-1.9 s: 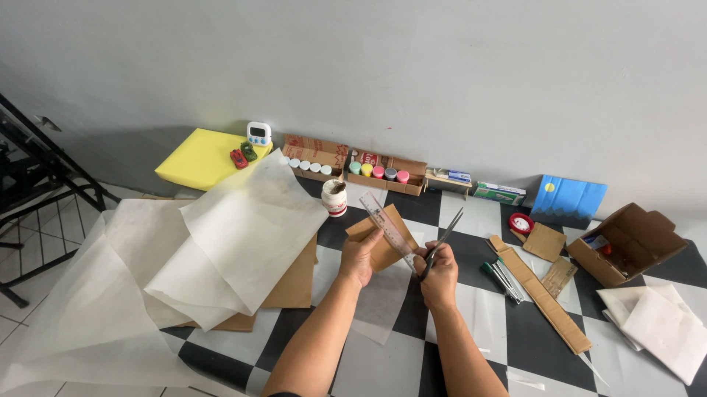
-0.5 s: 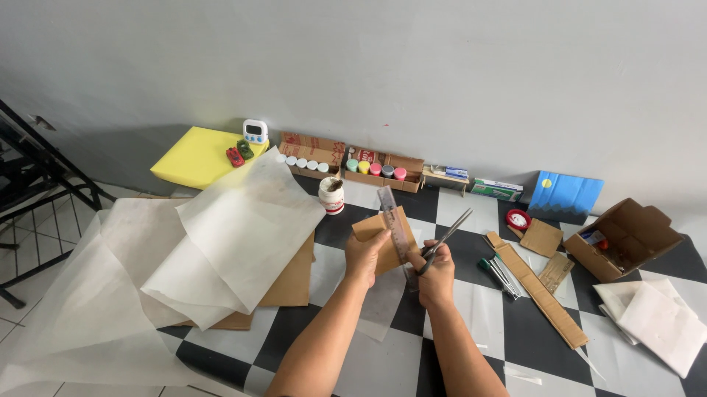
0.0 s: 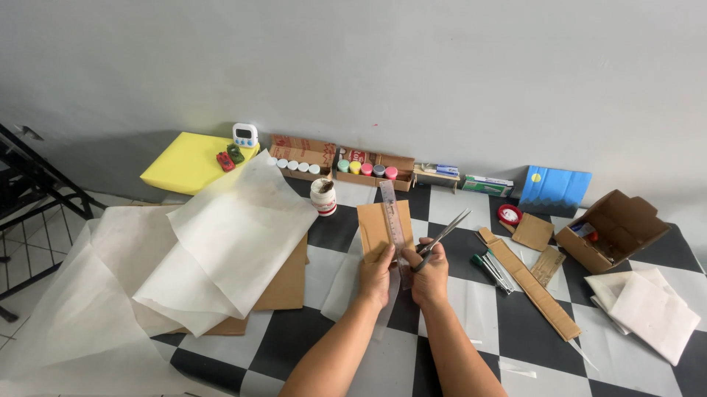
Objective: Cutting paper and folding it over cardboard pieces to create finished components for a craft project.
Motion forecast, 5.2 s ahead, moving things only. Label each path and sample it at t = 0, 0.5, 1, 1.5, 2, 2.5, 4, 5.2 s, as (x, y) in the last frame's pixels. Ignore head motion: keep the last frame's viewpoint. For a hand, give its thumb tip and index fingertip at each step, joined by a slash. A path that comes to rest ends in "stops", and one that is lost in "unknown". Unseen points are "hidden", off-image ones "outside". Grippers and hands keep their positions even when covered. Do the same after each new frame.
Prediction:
small brown cardboard square: (386, 229) (378, 224) (377, 223) (376, 223) (376, 223) (376, 224) (381, 242) (369, 242)
clear plastic ruler: (395, 232) (391, 227) (392, 227) (390, 227) (390, 227) (391, 228) (394, 247) (380, 238)
left hand: (399, 243)/(392, 240) (396, 233)/(386, 234) (393, 235)/(381, 233) (393, 236)/(379, 232) (392, 237)/(380, 233) (394, 235)/(380, 232) (369, 208)/(360, 197) (364, 219)/(360, 221)

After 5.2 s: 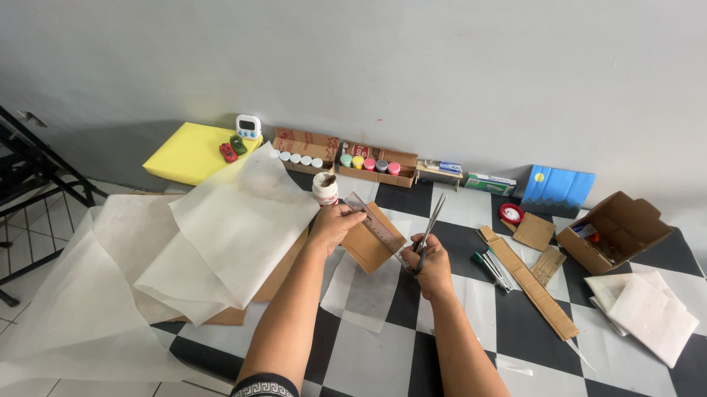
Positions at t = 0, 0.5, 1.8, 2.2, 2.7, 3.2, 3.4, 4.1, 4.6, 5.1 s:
clear plastic ruler: (383, 234) (380, 238) (378, 237) (378, 235) (382, 235) (383, 236) (384, 238) (390, 251) stops
black-handled scissors: (425, 237) (416, 244) (426, 244) (426, 242) (429, 242) (430, 241) (430, 241) (434, 251) stops
left hand: (368, 214)/(364, 216) (362, 217)/(358, 218) (361, 216)/(357, 216) (362, 213)/(359, 216) (362, 211)/(359, 212) (354, 206)/(351, 205) (357, 210)/(353, 206) (359, 227)/(354, 225) stops
right hand: (401, 254)/(413, 240) (397, 266)/(403, 248) (405, 273)/(410, 256) (406, 271)/(412, 255) (406, 272)/(414, 255) (410, 271)/(416, 256) (411, 270)/(417, 255) (421, 277)/(425, 265) stops

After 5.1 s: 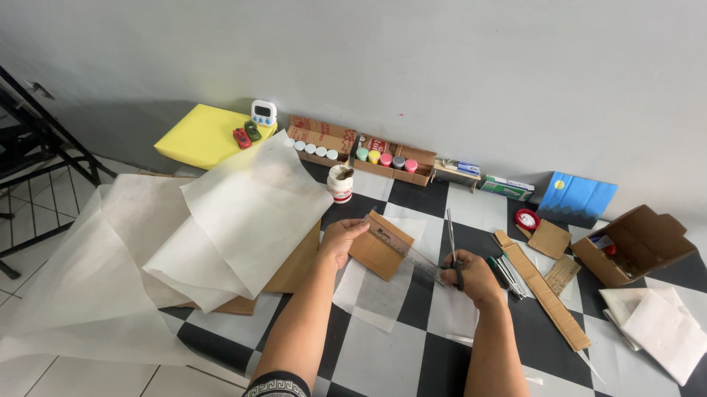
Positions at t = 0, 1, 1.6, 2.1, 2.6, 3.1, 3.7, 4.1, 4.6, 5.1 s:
small brown cardboard square: (381, 246) (381, 245) (380, 246) (375, 247) (363, 240) (361, 242) (364, 236) (378, 239) stops
clear plastic ruler: (408, 251) (409, 251) (407, 251) (400, 260) (393, 257) (390, 262) (391, 255) (399, 255) stops
black-handled scissors: (454, 255) (455, 253) (453, 253) (435, 272) (436, 267) (422, 274) (425, 274) (420, 273) (422, 269) (424, 267)
left hand: (374, 226)/(369, 223) (373, 227)/(369, 224) (372, 227)/(367, 224) (369, 226)/(366, 221) (361, 216)/(357, 211) (361, 218)/(357, 211) (359, 213)/(356, 209) (374, 214)/(371, 210) stops
right hand: (440, 279)/(444, 265) (441, 278)/(445, 263) (438, 276)/(444, 263) (424, 298)/(429, 283) (430, 297)/(425, 283) (416, 303)/(416, 287) (415, 300)/(419, 284) (406, 296)/(411, 281) stops

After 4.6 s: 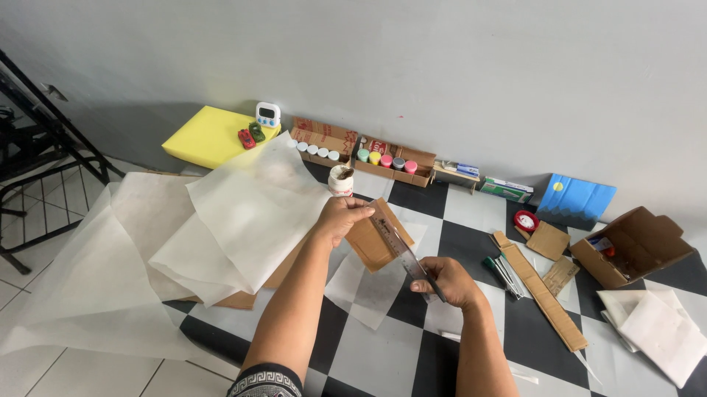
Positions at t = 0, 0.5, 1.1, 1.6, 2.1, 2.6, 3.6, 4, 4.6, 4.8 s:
small brown cardboard square: (379, 235) (379, 235) (383, 237) (385, 241) (390, 248) stops
clear plastic ruler: (401, 253) (402, 252) (405, 256) (406, 261) (414, 267) (415, 271) (395, 314) stops
left hand: (375, 210)/(371, 207) (375, 209)/(372, 206) (380, 213)/(377, 210) (382, 216)/(378, 213) (389, 224)/(386, 220) (393, 226)/(390, 221) (392, 212)/(386, 212) (391, 226)/(385, 221) stops
right hand: (406, 290)/(412, 279) (407, 290)/(414, 279) (407, 287)/(415, 276) (406, 286)/(413, 275) (406, 285)/(413, 276) (406, 285)/(413, 275) (405, 279)/(412, 278) (398, 277)/(404, 272) stops

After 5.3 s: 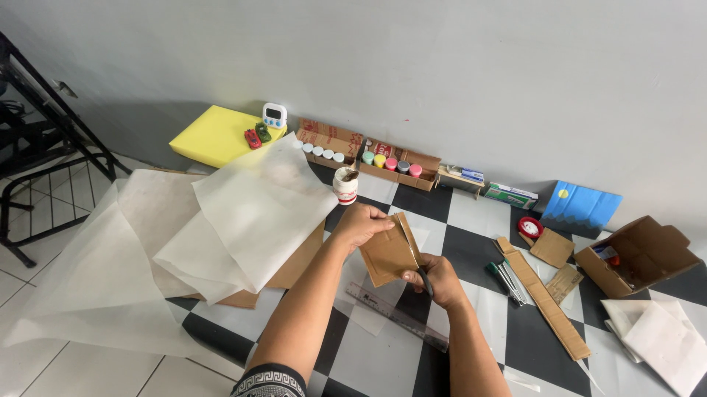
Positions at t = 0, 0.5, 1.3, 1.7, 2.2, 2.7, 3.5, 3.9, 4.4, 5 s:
small brown cardboard square: (390, 250) (392, 252) (392, 253) (393, 253) (371, 262) (372, 264) (369, 245) (383, 241) (383, 241) (400, 248)
clear plastic ruler: (397, 315) (397, 315) (397, 315) (397, 315) (397, 315) (397, 315) (397, 315) (402, 289) (492, 263) (486, 246)
black-handled scissors: (420, 266) (419, 266) (422, 267) (423, 267) (454, 245) (458, 246) (473, 241) stops
short narrow cardboard strip: hidden hidden (415, 238) (417, 238) (452, 217) stops
left hand: (393, 227)/(390, 222) (394, 231)/(389, 224) (395, 228)/(391, 223) (396, 229)/(393, 224) (375, 225)/(371, 216) (375, 261)/(370, 236) (363, 252)/(360, 225) (375, 263)/(367, 238) (371, 270)/(357, 228) (393, 283)/(372, 252)
right hand: (397, 277)/(404, 271) (404, 282)/(408, 274) (407, 278)/(412, 276) (408, 279)/(412, 277) (436, 265)/(459, 242) (473, 255)/(479, 249) (361, 280)/(384, 244) (434, 326)/(444, 312) (522, 312)/(530, 310) (406, 275)/(410, 241)

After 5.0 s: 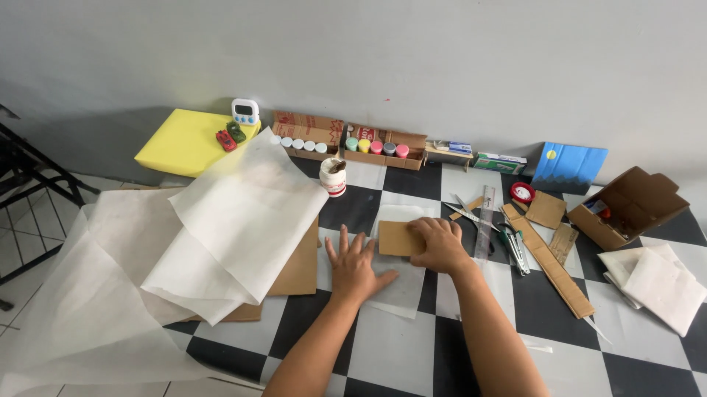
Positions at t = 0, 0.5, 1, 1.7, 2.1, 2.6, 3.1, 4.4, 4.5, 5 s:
small brown cardboard square: (402, 238) (381, 232) (392, 240) (388, 236) (392, 233) (393, 233) (396, 248) stops
small translucent paper sheet: (398, 265) (391, 247) (391, 246) (389, 242) (394, 238) stops
left hand: (398, 273)/(372, 244) (367, 258)/(365, 238) (366, 254)/(362, 232) (388, 262)/(375, 241) (394, 248)/(382, 227) (398, 263)/(381, 213) (393, 281)/(383, 216) (387, 259)/(385, 246) stops
right hand: (410, 262)/(408, 227) (392, 246)/(402, 236) (394, 258)/(406, 237) (417, 253)/(411, 235) (423, 250)/(418, 232) (423, 247)/(421, 231) (423, 246)/(422, 232) (423, 247)/(421, 234) (423, 246)/(421, 233) (420, 249)/(431, 232)

